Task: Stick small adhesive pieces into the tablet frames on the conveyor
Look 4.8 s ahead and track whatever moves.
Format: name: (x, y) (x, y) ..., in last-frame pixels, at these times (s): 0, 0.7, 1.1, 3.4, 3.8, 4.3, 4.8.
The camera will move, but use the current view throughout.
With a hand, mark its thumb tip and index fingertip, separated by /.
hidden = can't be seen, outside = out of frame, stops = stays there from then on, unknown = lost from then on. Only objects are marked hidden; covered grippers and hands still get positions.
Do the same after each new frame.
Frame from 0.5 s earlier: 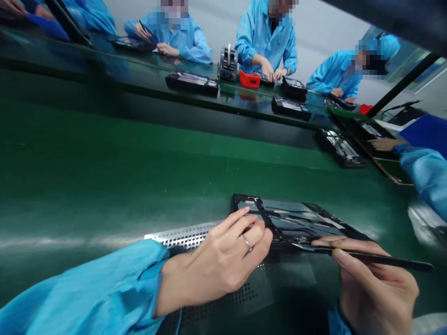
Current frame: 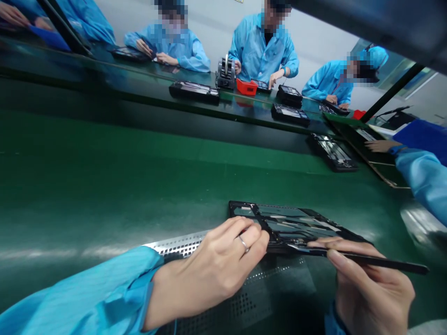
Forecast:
black tweezers: (360, 258) (360, 256) (359, 255) (301, 253) (294, 264) (289, 270) (297, 262)
black tablet frame: (295, 230) (295, 231) (296, 231) (139, 129) stops
left hand: (251, 245)/(267, 241) (252, 242)/(269, 239) (252, 242)/(267, 241) (202, 158)/(199, 150) (205, 171)/(204, 163) (206, 169)/(203, 160) (207, 167)/(203, 160)
right hand: (330, 254)/(334, 253) (330, 253)/(335, 252) (328, 251)/(333, 253) (293, 250)/(290, 242) (280, 256)/(275, 249) (284, 267)/(277, 260) (287, 254)/(281, 251)

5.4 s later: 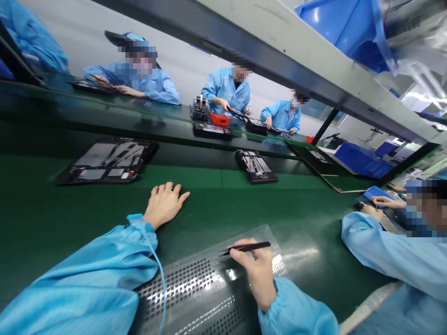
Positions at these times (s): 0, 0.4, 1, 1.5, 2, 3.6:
black tweezers: (246, 248) (250, 257) (259, 245) (277, 245) (284, 243) (271, 174)
left hand: (187, 194)/(181, 189) (192, 198)/(188, 190) (217, 276)/(232, 265) (230, 272)/(246, 260) (246, 258)/(256, 253) (243, 183)/(240, 179)
right hand: (233, 250)/(231, 252) (239, 262)/(238, 264) (247, 249)/(247, 249) (265, 252)/(264, 251) (273, 248)/(273, 249) (268, 169)/(265, 171)

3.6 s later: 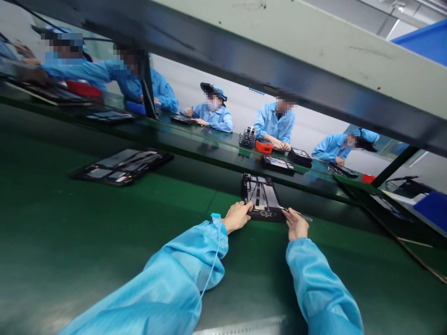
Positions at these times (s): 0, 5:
black tablet frame: (263, 197) (305, 308)
left hand: (252, 217)/(250, 211) outside/(289, 326)

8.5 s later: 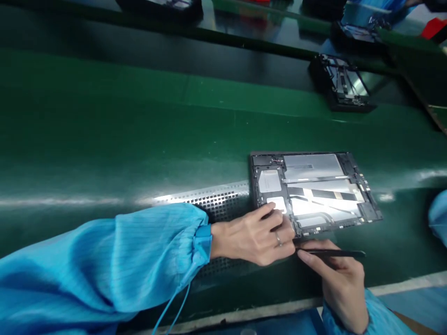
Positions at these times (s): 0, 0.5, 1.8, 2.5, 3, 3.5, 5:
black tweezers: (328, 253) (328, 249) outside outside (366, 211) (314, 214) (266, 197)
black tablet frame: (313, 193) (314, 193) (331, 174) (331, 174) (331, 174) outside (36, 26)
left hand: (288, 239)/(282, 240) (288, 241)/(283, 242) (276, 200)/(290, 178) (274, 200)/(290, 178) (272, 192)/(287, 179) outside (205, 224)/(226, 216)
right hand: (301, 252)/(299, 253) (310, 252)/(310, 255) (407, 192)/(408, 203) (398, 192)/(410, 201) unknown

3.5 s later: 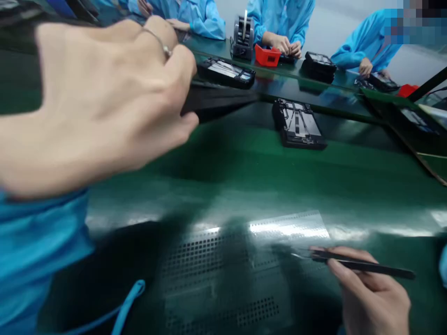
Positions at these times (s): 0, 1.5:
black tweezers: (356, 264) (301, 240)
black tablet frame: (199, 98) (151, 109)
left hand: (182, 98)/(170, 83) (243, 264)/(263, 257)
right hand: (331, 268)/(335, 259) (287, 241)/(288, 239)

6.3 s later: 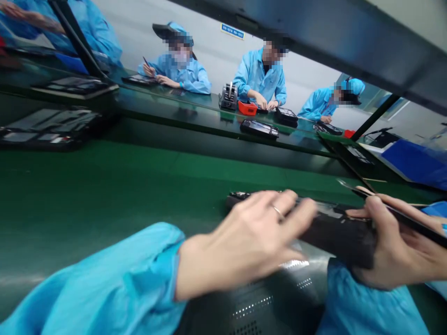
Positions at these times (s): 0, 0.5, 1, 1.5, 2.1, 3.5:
black tweezers: (398, 214) (362, 209) (344, 254) (315, 325) (316, 321) (359, 261)
black tablet frame: (311, 223) (324, 225) (296, 247) (296, 248) (297, 249) (298, 240)
left hand: (301, 242)/(299, 207) (266, 221)/(269, 214) (273, 294)/(281, 285) (277, 299)/(283, 288) (278, 301)/(284, 290) (272, 267)/(268, 245)
right hand: (374, 202)/(367, 197) (360, 206)/(350, 206) unknown

